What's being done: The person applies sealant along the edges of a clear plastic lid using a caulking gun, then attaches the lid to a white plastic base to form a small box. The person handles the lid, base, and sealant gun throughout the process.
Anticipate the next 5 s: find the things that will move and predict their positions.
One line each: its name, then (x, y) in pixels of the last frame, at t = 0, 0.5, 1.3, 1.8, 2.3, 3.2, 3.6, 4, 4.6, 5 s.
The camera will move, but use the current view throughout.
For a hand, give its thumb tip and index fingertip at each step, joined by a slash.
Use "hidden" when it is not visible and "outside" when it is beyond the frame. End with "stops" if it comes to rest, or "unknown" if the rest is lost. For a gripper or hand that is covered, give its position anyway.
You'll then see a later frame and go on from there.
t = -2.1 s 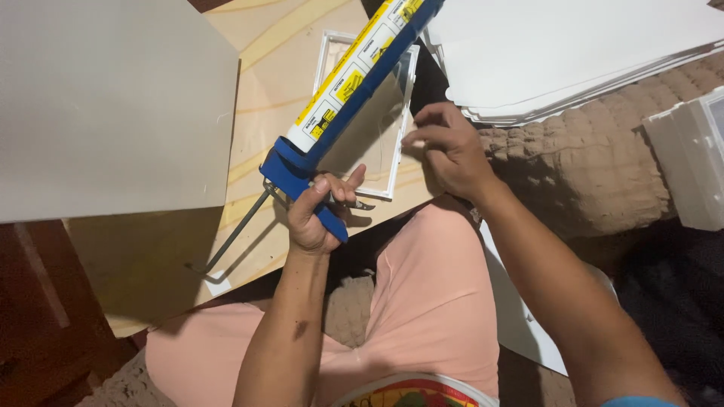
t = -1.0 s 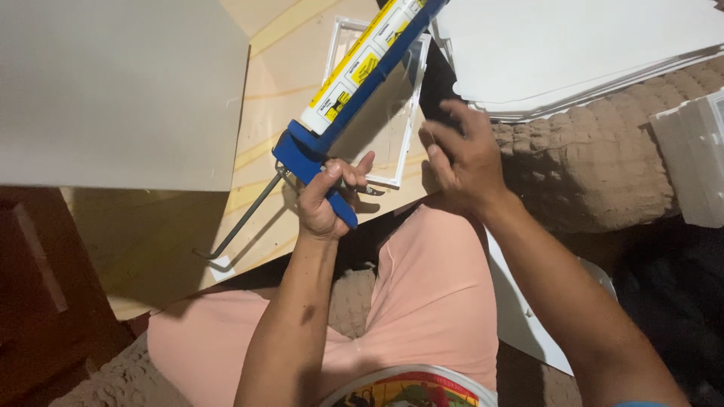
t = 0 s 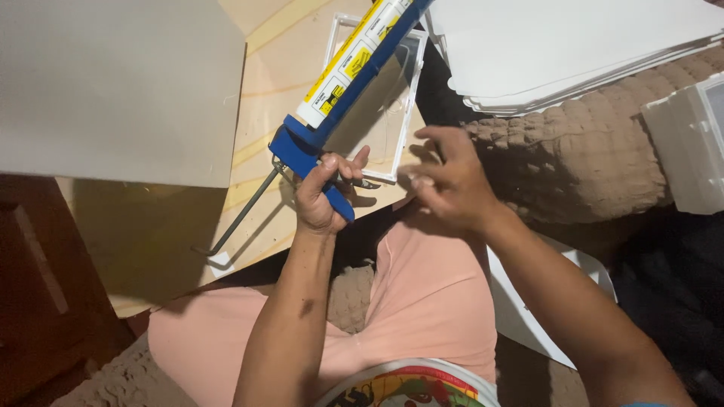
blue caulking gun with sealant tube: (337, 90) (342, 90) (344, 87) (345, 90) (339, 111) (350, 111) (350, 111) (348, 170) (355, 183) (354, 173)
left hand: (331, 160)/(338, 172) (333, 159)/(341, 169) (334, 156)/(340, 162) (336, 158)/(339, 162) (329, 179)/(339, 189) (342, 171)/(346, 174) (342, 176)/(346, 179) (312, 233)/(323, 242) (309, 241)/(326, 214) (308, 234)/(323, 225)
right hand: (419, 181)/(406, 170) (427, 100)/(428, 59) (418, 112)/(405, 97) (419, 158)/(400, 130) (449, 152)/(446, 124) (418, 195)/(411, 163) (419, 210)/(417, 174) (506, 137)/(531, 85) (481, 146)/(501, 99) (489, 125)/(509, 105)

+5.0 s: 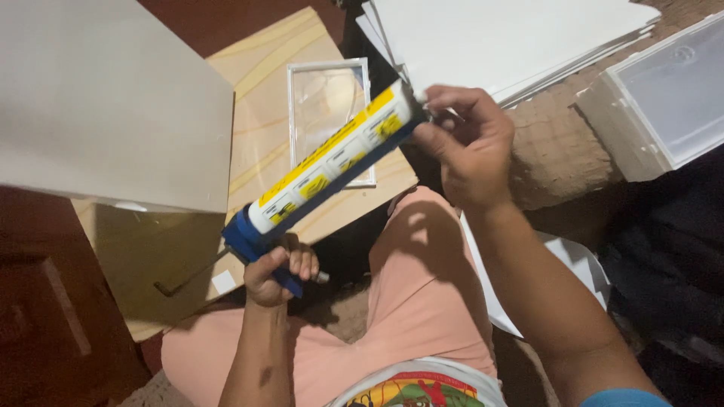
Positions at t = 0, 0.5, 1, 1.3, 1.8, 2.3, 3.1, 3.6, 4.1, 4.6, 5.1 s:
blue caulking gun with sealant tube: (308, 190) (283, 125) (278, 122) (277, 122) (280, 121) (282, 120) (282, 121) (285, 119) stops
left hand: (277, 253)/(291, 243) (284, 190)/(296, 195) (281, 182)/(292, 184) (281, 182)/(292, 184) (283, 181)/(294, 189) (284, 182)/(290, 185) (287, 181)/(292, 181) (291, 178)/(298, 181) (292, 179)/(298, 182) (290, 178)/(293, 169) (289, 177)/(291, 173)
right hand: (418, 132)/(432, 112) (393, 165)/(372, 135) (390, 172)/(362, 145) (387, 178)/(362, 151) (380, 186)/(363, 160) (375, 165)/(356, 147) (382, 215)/(363, 202) (378, 212)/(370, 185) (401, 168)/(393, 134) (403, 105)/(408, 67) (391, 98)/(409, 47)

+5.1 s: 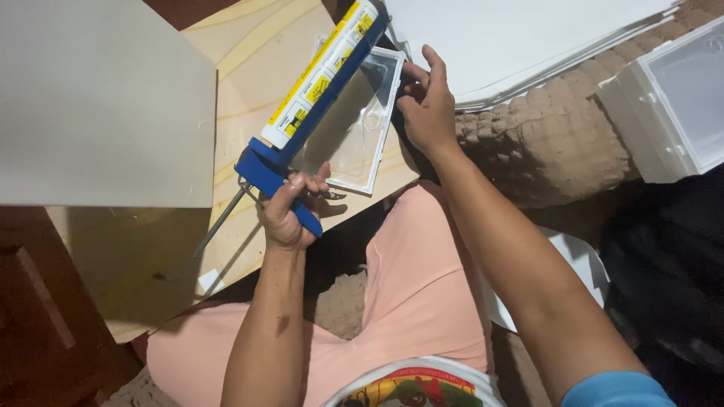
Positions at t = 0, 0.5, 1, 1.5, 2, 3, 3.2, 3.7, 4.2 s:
blue caulking gun with sealant tube: (299, 118) (304, 114) (318, 128) (508, 223) (614, 319) (533, 297) (528, 298) (525, 298) (531, 295)
left hand: (298, 181)/(301, 177) (301, 179)/(302, 181) (290, 204)/(305, 199) (422, 244)/(439, 216) (561, 297)/(532, 273) (520, 259)/(521, 242) (518, 251)/(513, 240) (515, 239)/(508, 231) (519, 237)/(508, 229)
right hand: (404, 100)/(426, 47) (400, 109)/(414, 55) (472, 133)/(531, 74) (547, 281)/(603, 239) (578, 337)/(686, 319) (560, 281)/(558, 242) (573, 290)/(570, 246) (558, 284)/(537, 265) (574, 307)/(576, 283)

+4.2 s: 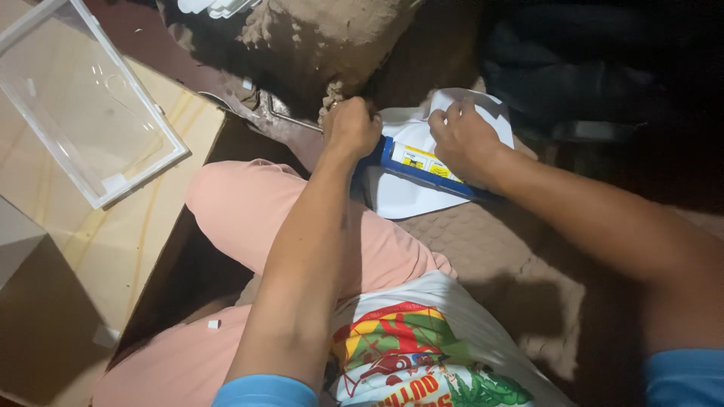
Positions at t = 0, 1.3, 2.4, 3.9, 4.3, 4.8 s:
blue caulking gun with sealant tube: (419, 166) (421, 163) (377, 176) (377, 176) (400, 164) (406, 170)
left hand: (378, 120)/(368, 119) (373, 116)/(373, 110) (79, 277)/(48, 266) (80, 199)/(43, 191) (347, 118)/(343, 107) (338, 146)/(332, 123)
right hand: (456, 153)/(448, 130) (444, 133)/(433, 109) (187, 81)/(188, 76) (277, 66)/(254, 79) (382, 131)/(369, 124) (431, 139)/(432, 130)

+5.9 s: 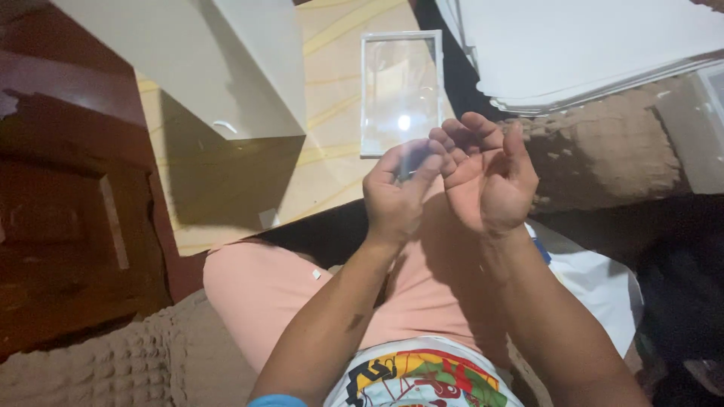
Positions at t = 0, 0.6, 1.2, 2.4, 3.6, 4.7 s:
white translucent plastic box base: (215, 54) (215, 54) (231, 43) (239, 19) (194, 37) (173, 77)
left hand: (429, 156)/(429, 142) (377, 127)/(370, 105) (203, 93)/(189, 79) (110, 31)/(115, 13) (161, 122)/(158, 125) (122, 153)/(113, 126)
right hand: (521, 127)/(470, 119) (379, 168)/(370, 164) (274, 72)/(269, 36) (305, 10)/outside (280, 72)/(281, 57) (287, 105)/(269, 103)

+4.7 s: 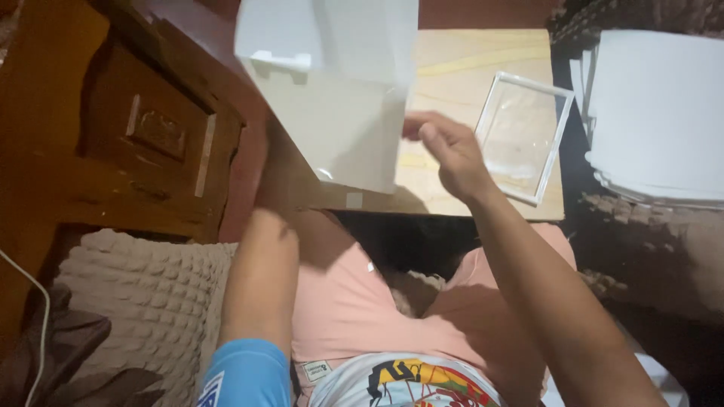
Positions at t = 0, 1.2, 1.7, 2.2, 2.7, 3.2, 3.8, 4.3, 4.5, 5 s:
clear plastic lid with white frame: (520, 138) (520, 138) (520, 138) (520, 138) (501, 152) (530, 115) (579, 138) (685, 122) outside outside
white translucent plastic box base: (334, 79) (325, 36) (339, 88) (339, 88) (339, 88) (339, 88) (339, 88) (339, 88) (339, 88) (399, 63)
left hand: (266, 129)/(260, 103) (289, 141)/(255, 113) (285, 88)/(258, 57) (482, 89)/(444, 90) (521, 250)/(530, 227) (508, 137)/(483, 117) (498, 148)/(496, 117) (515, 175)/(486, 88) (408, 215)/(377, 99) (436, 93)/(405, 102)
right hand: (421, 129)/(401, 121) (422, 95)/(426, 85) (477, 69)/(474, 60) (566, 141)/(559, 152) (537, 113)/(539, 117) (555, 96)/(568, 78) (558, 198)/(589, 146) outside outside outside

